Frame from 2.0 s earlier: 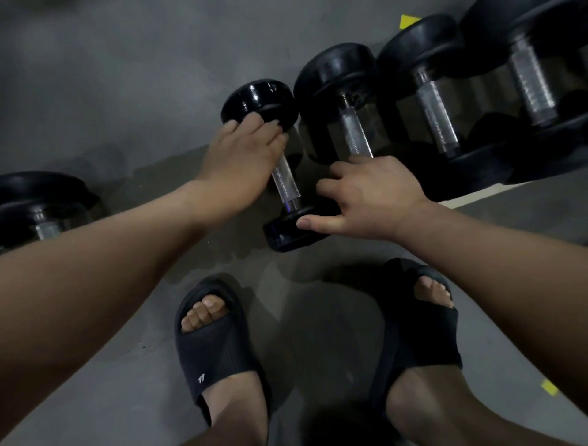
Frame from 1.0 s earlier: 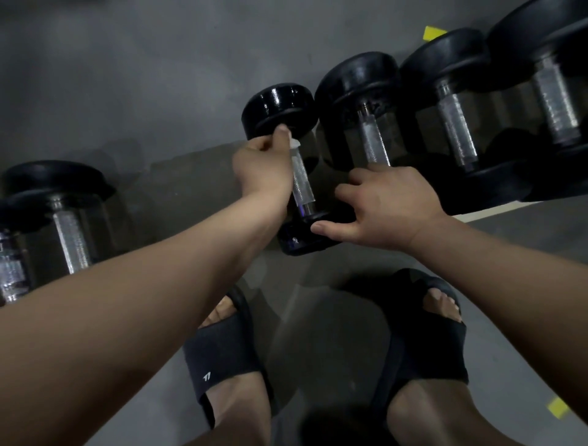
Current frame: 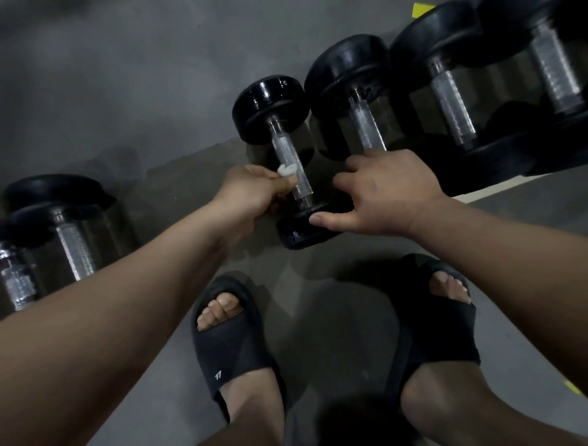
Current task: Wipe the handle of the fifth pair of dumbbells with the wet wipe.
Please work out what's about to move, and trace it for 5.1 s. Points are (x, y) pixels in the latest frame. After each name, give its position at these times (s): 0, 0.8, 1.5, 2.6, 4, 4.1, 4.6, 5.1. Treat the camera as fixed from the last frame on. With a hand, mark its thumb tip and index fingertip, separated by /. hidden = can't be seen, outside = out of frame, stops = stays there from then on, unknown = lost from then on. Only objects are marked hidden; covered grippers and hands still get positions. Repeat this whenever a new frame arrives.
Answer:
white wet wipe: (288, 170) (288, 154) (285, 153) (302, 189) (297, 195) (299, 193) (307, 187) (302, 185)
left hand: (299, 178)/(289, 186) (280, 164)/(278, 152) (290, 163)/(292, 145) (301, 197)/(308, 183) (301, 205)/(294, 197) (303, 202)/(295, 193) (299, 190)/(296, 176) (298, 210)/(285, 213)
right hand: (314, 217)/(345, 192) (314, 218)/(347, 192) (314, 217)/(347, 192) (314, 217)/(347, 192) (313, 216)/(349, 194) (314, 215)/(351, 195) (335, 171)/(332, 170) (308, 174)/(306, 174)

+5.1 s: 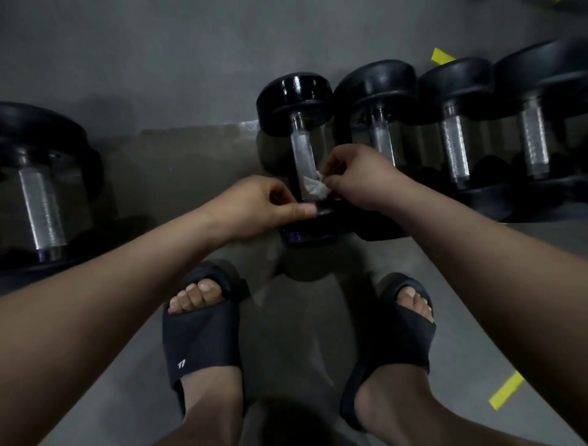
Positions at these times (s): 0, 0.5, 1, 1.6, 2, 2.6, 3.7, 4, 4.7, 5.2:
white wet wipe: (315, 187) (318, 189) (319, 173) (303, 136) (292, 129) (328, 124) (304, 123) (303, 124) (315, 146) (305, 182)
left hand: (314, 211)/(296, 211) (316, 225)/(295, 213) stops
right hand: (323, 177)/(323, 177) (319, 191)/(318, 187) (322, 180)/(315, 172) (300, 139)/(307, 138) (297, 122)/(294, 130) (318, 127)/(324, 128) (310, 125)/(307, 127) (306, 123)/(303, 126) (310, 156)/(309, 155) (313, 184)/(302, 181)

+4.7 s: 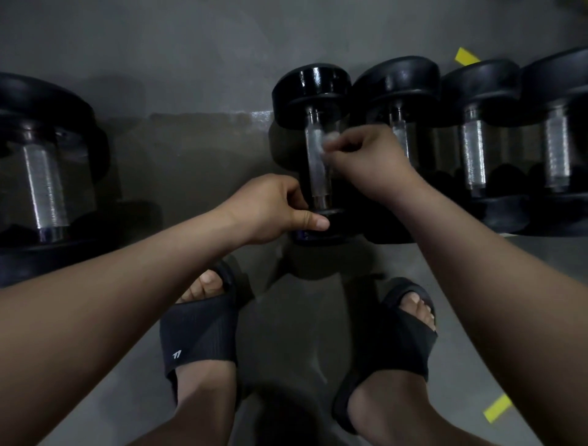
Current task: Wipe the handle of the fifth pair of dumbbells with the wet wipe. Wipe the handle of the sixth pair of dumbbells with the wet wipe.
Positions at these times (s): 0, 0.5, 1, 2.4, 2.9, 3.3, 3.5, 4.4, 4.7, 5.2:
white wet wipe: (330, 142) (317, 179) (332, 143) (122, 161) (33, 159) (7, 155) (34, 158) (23, 151) stops
left hand: (327, 225)/(302, 212) (327, 224)/(302, 212) (328, 225)/(303, 213) outside outside outside outside outside outside outside
right hand: (324, 151)/(322, 151) (325, 181)/(313, 177) (324, 152)/(320, 156) (142, 161)/(110, 155) (57, 152)/(29, 147) outside/(30, 163) (42, 149)/(37, 148) (26, 150)/(35, 154) (26, 148)/(39, 158) (27, 148)/(45, 161)

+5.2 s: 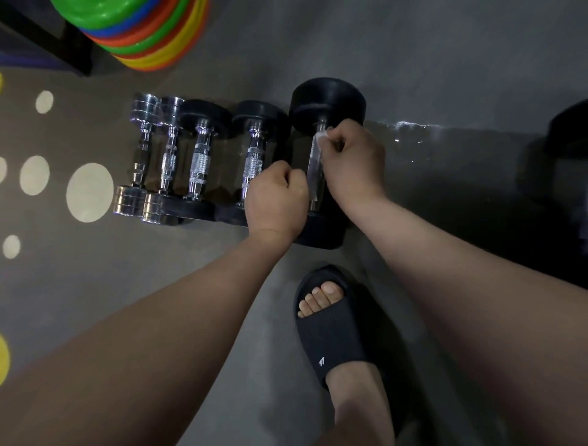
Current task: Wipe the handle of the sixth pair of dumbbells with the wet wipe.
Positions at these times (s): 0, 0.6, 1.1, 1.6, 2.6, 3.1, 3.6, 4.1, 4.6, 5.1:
white wet wipe: (321, 139) (323, 140) (322, 131) (333, 139) (325, 182) (318, 192) (311, 145) (319, 151) (359, 153) (359, 137)
black dumbbell with steel handle: (316, 167) (316, 167) (316, 167) (316, 167) (316, 167) (316, 167) (316, 167) (316, 167) (345, 169) (348, 169)
left hand: (290, 173)/(290, 191) (289, 172)/(289, 191) (290, 171)/(287, 193) (293, 172)/(291, 194) (287, 171)/(288, 188) (280, 186)/(282, 199) (279, 186)/(283, 199) (280, 185)/(285, 199) (313, 192)/(323, 195) (317, 198)/(329, 191)
right hand: (325, 137)/(330, 149) (325, 134)/(328, 145) (325, 127)/(329, 150) (332, 133)/(330, 146) (322, 178)/(342, 185) (318, 193)/(332, 197) (313, 142)/(319, 152) (316, 142)/(322, 151) (358, 140)/(358, 156) (361, 131)/(363, 148)

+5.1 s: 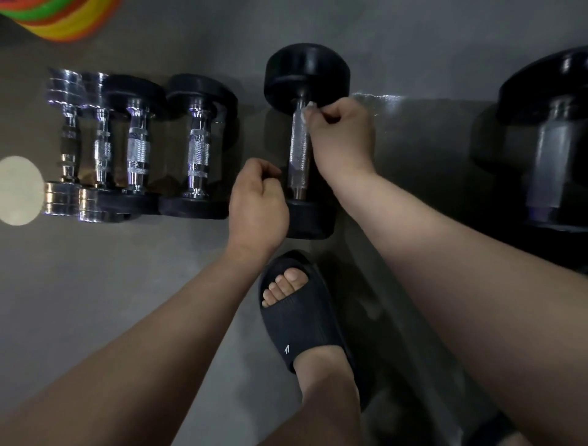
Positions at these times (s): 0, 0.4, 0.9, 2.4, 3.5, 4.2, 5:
white wet wipe: (308, 112) (302, 112) (297, 163) (314, 159) (309, 128) (347, 117) (337, 112)
black dumbbell with steel handle: (300, 148) (302, 148) (298, 146) (303, 147) (305, 149) (332, 149) (334, 149)
left hand: (268, 182)/(280, 174) (273, 181)/(283, 175) (261, 183)/(271, 174) (267, 184)/(280, 177) (276, 183)/(289, 179) (288, 184)/(298, 176) (290, 185)/(303, 178)
right hand: (309, 105)/(314, 124) (303, 112)/(309, 136) (295, 161)/(312, 171) (305, 163)/(315, 154) (307, 124)/(309, 128) (348, 113)/(350, 119) (342, 108)/(337, 105)

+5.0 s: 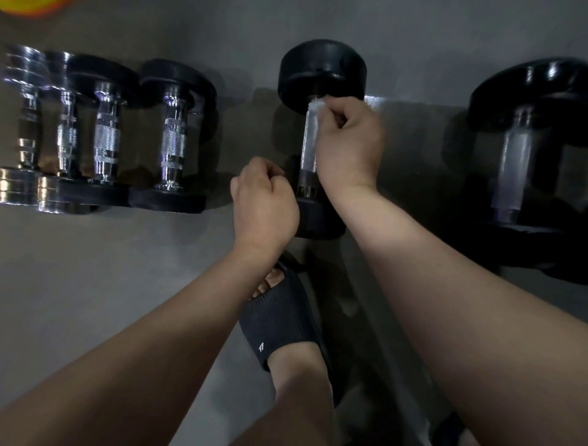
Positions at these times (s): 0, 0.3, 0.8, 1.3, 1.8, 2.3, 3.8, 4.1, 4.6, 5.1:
white wet wipe: (317, 109) (316, 124) (321, 168) (330, 142) (320, 120) (324, 111) (315, 130) (337, 113) (329, 118) (341, 116)
black dumbbell with steel handle: (313, 145) (312, 145) (313, 144) (314, 146) (312, 146) (312, 146) (307, 146) (317, 146) (320, 147) (330, 148)
left hand: (268, 180)/(282, 173) (270, 179)/(284, 175) (269, 178)/(283, 176) (274, 179)/(287, 177) (272, 179)/(285, 177) (270, 179)/(283, 176) (264, 181)/(279, 180) (282, 181)/(296, 178) (284, 181)/(295, 182) (302, 182)/(308, 188)
right hand: (322, 104)/(318, 102) (319, 126)/(316, 126) (328, 168)/(321, 172) (347, 143)/(333, 138) (326, 124)/(321, 121) (332, 110)/(323, 110) (317, 133)/(312, 125) (334, 114)/(336, 114) (336, 124)/(327, 111) (349, 118)/(341, 111)

